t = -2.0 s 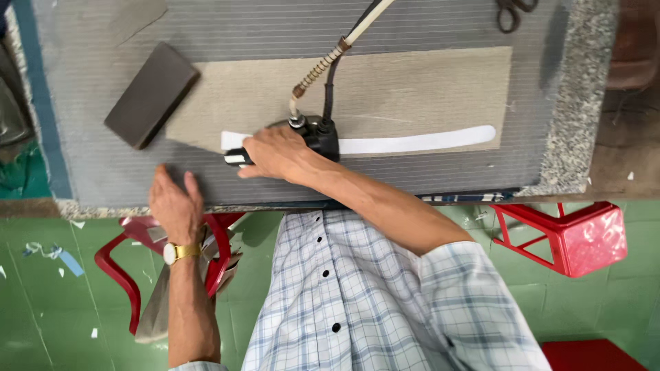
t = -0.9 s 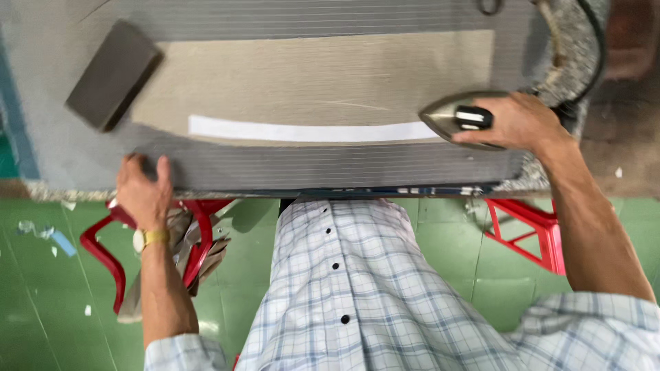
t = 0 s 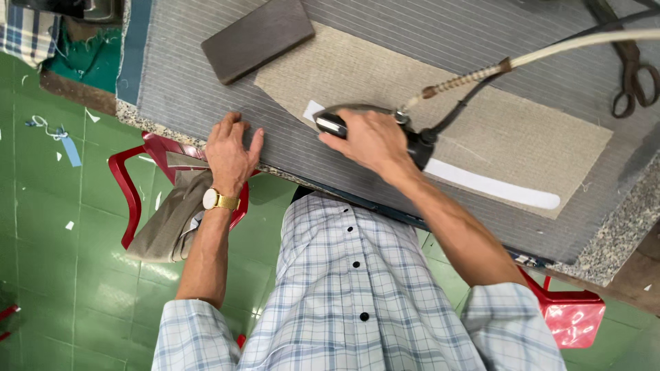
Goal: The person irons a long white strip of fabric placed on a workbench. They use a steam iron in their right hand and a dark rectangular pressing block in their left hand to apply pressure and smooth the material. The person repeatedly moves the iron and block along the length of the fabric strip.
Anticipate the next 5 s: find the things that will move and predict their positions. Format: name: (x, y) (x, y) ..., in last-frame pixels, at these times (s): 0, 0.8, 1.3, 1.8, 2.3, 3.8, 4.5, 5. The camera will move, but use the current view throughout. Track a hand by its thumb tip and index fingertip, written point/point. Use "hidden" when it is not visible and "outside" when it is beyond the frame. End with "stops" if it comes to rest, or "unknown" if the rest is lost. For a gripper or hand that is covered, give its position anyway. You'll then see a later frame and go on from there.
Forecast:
black and steel steam iron: (375, 134) (334, 108) (363, 131) (542, 200) (592, 212) (335, 111) (386, 142) (489, 187)
dark rectangular pressing block: (258, 39) (258, 39) (258, 39) (258, 39) (258, 39) (258, 39) (271, 37) (331, 101)
left hand: (262, 130)/(249, 129) (241, 114)/(242, 120) (268, 163)/(272, 160) (316, 167)/(311, 159) (318, 165)/(312, 159) (258, 151)/(258, 148) (283, 74)/(254, 27) (327, 132)/(340, 79)
right hand: (322, 140)/(340, 129) (272, 106)/(292, 95) (305, 138)/(322, 131) (493, 208)/(507, 207) (566, 215)/(582, 215) (271, 117)/(297, 105) (328, 154)/(345, 143) (447, 190)/(466, 194)

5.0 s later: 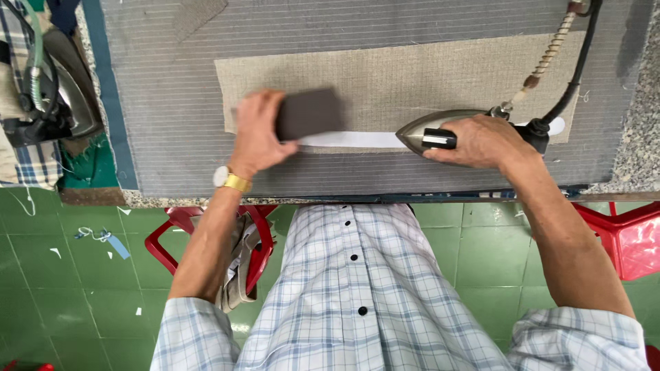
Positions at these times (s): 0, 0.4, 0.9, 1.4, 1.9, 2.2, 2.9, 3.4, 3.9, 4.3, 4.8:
black and steel steam iron: (466, 135) (482, 132) (497, 136) (591, 130) (612, 125) (530, 128) (354, 130) (296, 116) (346, 130) (485, 137) (596, 125)
dark rectangular pressing block: (295, 115) (339, 136) (288, 131) (285, 134) (288, 132) (289, 134) (197, 93) (181, 100) stops
left hand: (297, 144)/(287, 93) (337, 160)/(342, 112) (295, 160)/(293, 111) (295, 163)/(292, 113) (298, 159)/(292, 107) (293, 161)/(292, 112) (207, 124)/(167, 88) (224, 158)/(208, 148) (229, 159)/(215, 149) stops
right hand: (425, 154)/(448, 150) (433, 154)/(453, 148) (444, 156)/(454, 142) (535, 154)/(550, 148) (564, 143)/(583, 137) (485, 162)/(498, 147) (305, 153)/(325, 141) (236, 140)/(262, 127) (294, 163)/(310, 149) (434, 164)/(437, 148) (563, 134)/(591, 133)

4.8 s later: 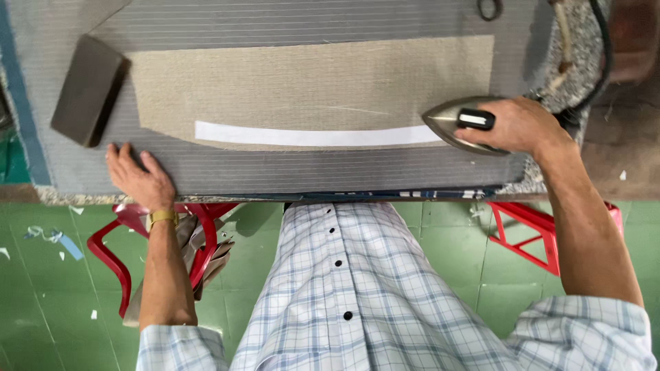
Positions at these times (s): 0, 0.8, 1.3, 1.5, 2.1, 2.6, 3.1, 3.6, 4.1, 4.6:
black and steel steam iron: (485, 125) (348, 126) (195, 121) (178, 119) (209, 123) (328, 135) (479, 120) (480, 119) (394, 126) (212, 130)
left hand: (143, 151)/(127, 142) (142, 151)/(123, 144) (135, 154)/(119, 145) (129, 156)/(117, 147) (131, 156)/(122, 148) stops
right hand: (456, 133)/(484, 133) (306, 154)/(327, 139) (140, 148)/(166, 135) (120, 144)/(147, 128) (151, 150)/(178, 135) (280, 171)/(285, 153) (447, 142)/(468, 142) (456, 147)/(484, 139) (362, 154)/(382, 141) (158, 160)/(187, 147)

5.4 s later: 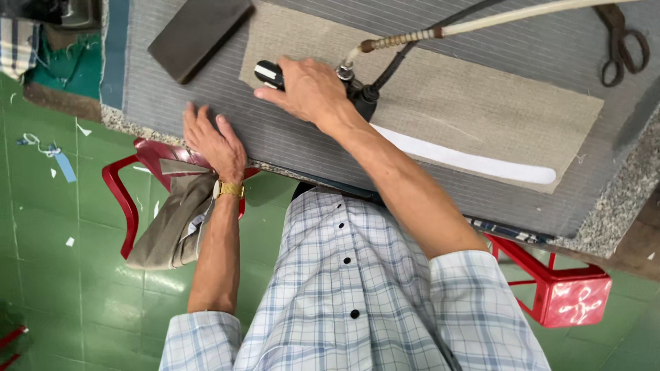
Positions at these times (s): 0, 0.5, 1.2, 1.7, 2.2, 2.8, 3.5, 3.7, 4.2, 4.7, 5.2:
black and steel steam iron: (322, 88) (392, 136) (589, 174) (559, 170) (405, 134) (309, 91) (369, 127) (441, 153) (589, 179) stops
left hand: (219, 118)/(207, 106) (229, 118)/(216, 108) (238, 121)/(222, 109) (230, 120)/(213, 108) (228, 120)/(212, 110) (224, 120)/(209, 112) (227, 122)/(211, 112) (229, 127)/(199, 113) (227, 127)/(206, 118) stops
right hand: (256, 92)/(287, 78) (339, 150)/(352, 139) (561, 178)/(572, 172) (530, 183)/(547, 178) (351, 151)/(371, 140) (248, 97)/(271, 86) (315, 141)/(331, 133) (387, 165)/(381, 144) (549, 188)/(567, 188) (550, 192)/(574, 187) (555, 188)/(576, 189)

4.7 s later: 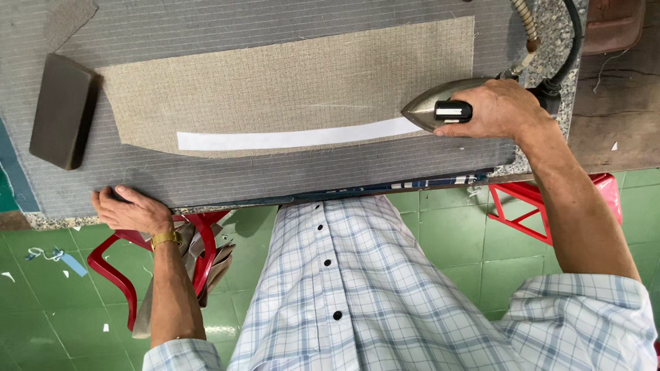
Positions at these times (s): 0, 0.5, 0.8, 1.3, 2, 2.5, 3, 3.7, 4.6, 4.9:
black and steel steam iron: (467, 107) (469, 108) (473, 110) (477, 112) (465, 115) (415, 128) (402, 132) (382, 129) (326, 128) (284, 133)
left hand: (118, 189)/(109, 187) (121, 189)/(109, 186) (122, 190)/(111, 188) (123, 190)/(108, 188) (123, 189)/(111, 190) (124, 188)/(113, 190) (124, 187)/(112, 189) (123, 189)/(110, 191) (131, 181)/(110, 181) (124, 139)/(115, 131)
right hand: (437, 135)/(463, 120) (436, 131)/(463, 122) (439, 121)/(466, 123) (439, 124)/(458, 120) (420, 149)/(446, 134) (369, 168)/(374, 124) (349, 153)/(383, 120) (331, 169)/(357, 130) (282, 173)/(295, 139) (244, 180)/(259, 146)

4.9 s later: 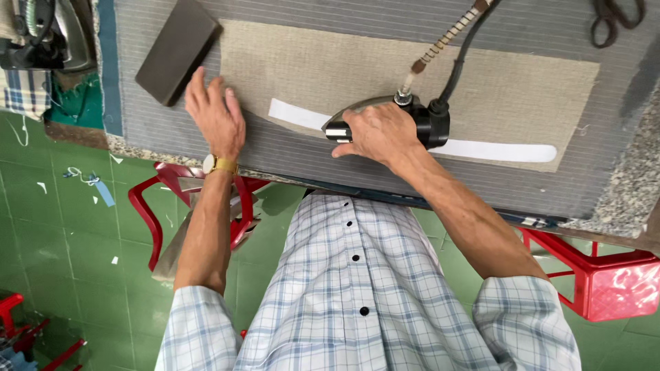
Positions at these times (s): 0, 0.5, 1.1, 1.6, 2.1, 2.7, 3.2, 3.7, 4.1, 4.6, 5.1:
black and steel steam iron: (388, 124) (328, 115) (299, 107) (379, 136) (425, 143) (433, 143) (433, 142) (516, 156) (590, 159) (579, 156) (512, 149)
dark rectangular pressing block: (178, 50) (178, 50) (180, 49) (268, 97) (302, 114) stops
left hand: (229, 89)/(222, 80) (224, 88)/(224, 86) (194, 81)/(160, 52) (255, 123)/(254, 89) (292, 139)/(302, 110) (290, 130)/(306, 92) (289, 133)/(307, 95) (293, 138)/(307, 95) (293, 136)/(305, 94) (289, 130)/(311, 94) (296, 141)/(309, 94)
right hand: (336, 158)/(357, 130) (271, 136)/(296, 115) (252, 133)/(269, 111) (333, 153)/(350, 142) (374, 158)/(400, 146) (376, 161)/(403, 144) (380, 165)/(399, 143) (461, 179)/(475, 159) (542, 166)/(567, 152) (533, 168)/(571, 151) (455, 177)/(482, 161)

